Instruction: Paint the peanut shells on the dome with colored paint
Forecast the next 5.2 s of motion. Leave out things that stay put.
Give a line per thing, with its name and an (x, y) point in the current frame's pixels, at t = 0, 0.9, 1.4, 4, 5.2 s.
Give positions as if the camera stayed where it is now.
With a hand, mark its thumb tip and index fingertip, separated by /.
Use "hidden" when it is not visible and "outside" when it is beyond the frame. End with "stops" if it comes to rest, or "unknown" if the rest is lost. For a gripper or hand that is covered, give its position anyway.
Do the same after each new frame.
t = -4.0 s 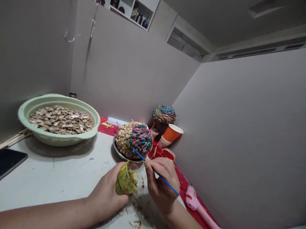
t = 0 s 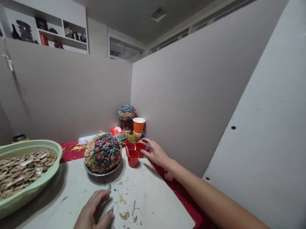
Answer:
blue paintbrush: (148, 145) (140, 155) (150, 138) (149, 141) (148, 142)
left hand: (109, 209)/(110, 196) (107, 217)/(112, 206) (110, 211)/(113, 203) (101, 165)/(99, 175) (102, 172)/(99, 187)
right hand: (141, 148)/(140, 141) (134, 163)/(134, 150) (143, 150)/(145, 141) (145, 140)/(145, 143) (143, 141)/(145, 143)

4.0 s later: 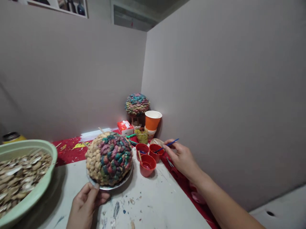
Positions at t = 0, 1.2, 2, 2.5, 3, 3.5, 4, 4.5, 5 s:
blue paintbrush: (167, 145) (165, 146) (173, 140) (168, 145) (170, 145) (171, 145) (179, 142) (168, 192) (139, 201)
left hand: (101, 184)/(101, 191) (103, 194)/(100, 212) unknown
right hand: (163, 144)/(162, 147) (159, 145)/(160, 147) (172, 134)/(172, 131) (162, 142)/(162, 144) (167, 143)/(168, 146) (167, 142)/(169, 145) (171, 139)/(176, 142) (159, 186)/(163, 192) (138, 195)/(130, 207)

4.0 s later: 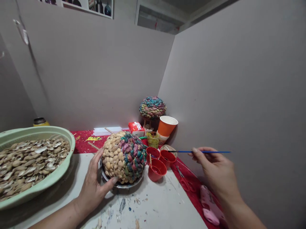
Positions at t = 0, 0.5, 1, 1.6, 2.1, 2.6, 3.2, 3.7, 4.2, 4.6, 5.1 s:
blue paintbrush: (198, 152) (188, 197) (155, 199) (157, 207) (151, 201) (152, 201) (152, 203) (153, 203) (159, 203) (157, 205) (158, 205)
right hand: (190, 148)/(194, 152) (179, 190)/(183, 197) (154, 194)/(148, 203) (155, 202)/(152, 214) (152, 198)/(145, 205) (153, 199)/(149, 208) (155, 201)/(150, 208) (156, 203)/(149, 206) (159, 203)/(152, 202) (160, 207)/(152, 207) (158, 204)/(151, 205)

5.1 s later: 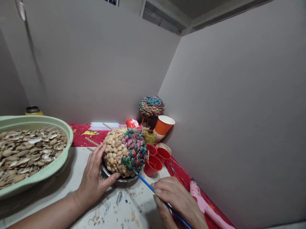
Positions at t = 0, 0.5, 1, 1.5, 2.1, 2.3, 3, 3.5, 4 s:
blue paintbrush: (160, 197) (156, 198) (155, 200) (159, 198) (161, 200) (158, 199) (160, 201) stops
right hand: (160, 196)/(154, 197) (158, 200)/(151, 199) (160, 202)/(151, 203) (155, 194)/(150, 195) (157, 197)/(152, 200) (154, 194)/(148, 199) (156, 196)/(151, 203) (157, 193)/(151, 197) (157, 195)/(152, 200)

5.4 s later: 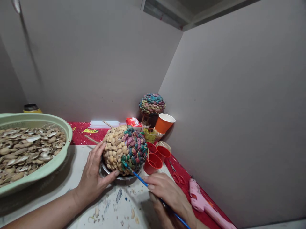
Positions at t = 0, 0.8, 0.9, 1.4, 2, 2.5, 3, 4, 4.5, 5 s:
blue paintbrush: (157, 195) (158, 195) (157, 194) (158, 194) (153, 187) (155, 186) (215, 182) (162, 157) (164, 156) (172, 150)
right hand: (156, 195)/(148, 191) (157, 193)/(149, 191) (156, 191)/(148, 188) (158, 194)/(150, 191) (160, 196)/(151, 188) (159, 193)/(151, 187) (196, 171)/(191, 170) (161, 158)/(161, 164) (162, 157)/(161, 162) (170, 146)/(170, 150)

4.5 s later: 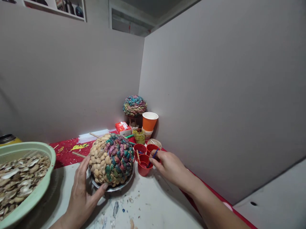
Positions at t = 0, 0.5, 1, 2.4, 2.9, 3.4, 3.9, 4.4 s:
blue paintbrush: (153, 157) (157, 150) (163, 142) (131, 189) (128, 191) (128, 197) (139, 178) (136, 185)
right hand: (151, 158)/(151, 164) (153, 146)/(156, 149) (162, 139)/(164, 142) (132, 187)/(121, 187) (130, 193)/(121, 194) (128, 198)/(121, 199) (130, 176)/(124, 178) (130, 181)/(120, 184)

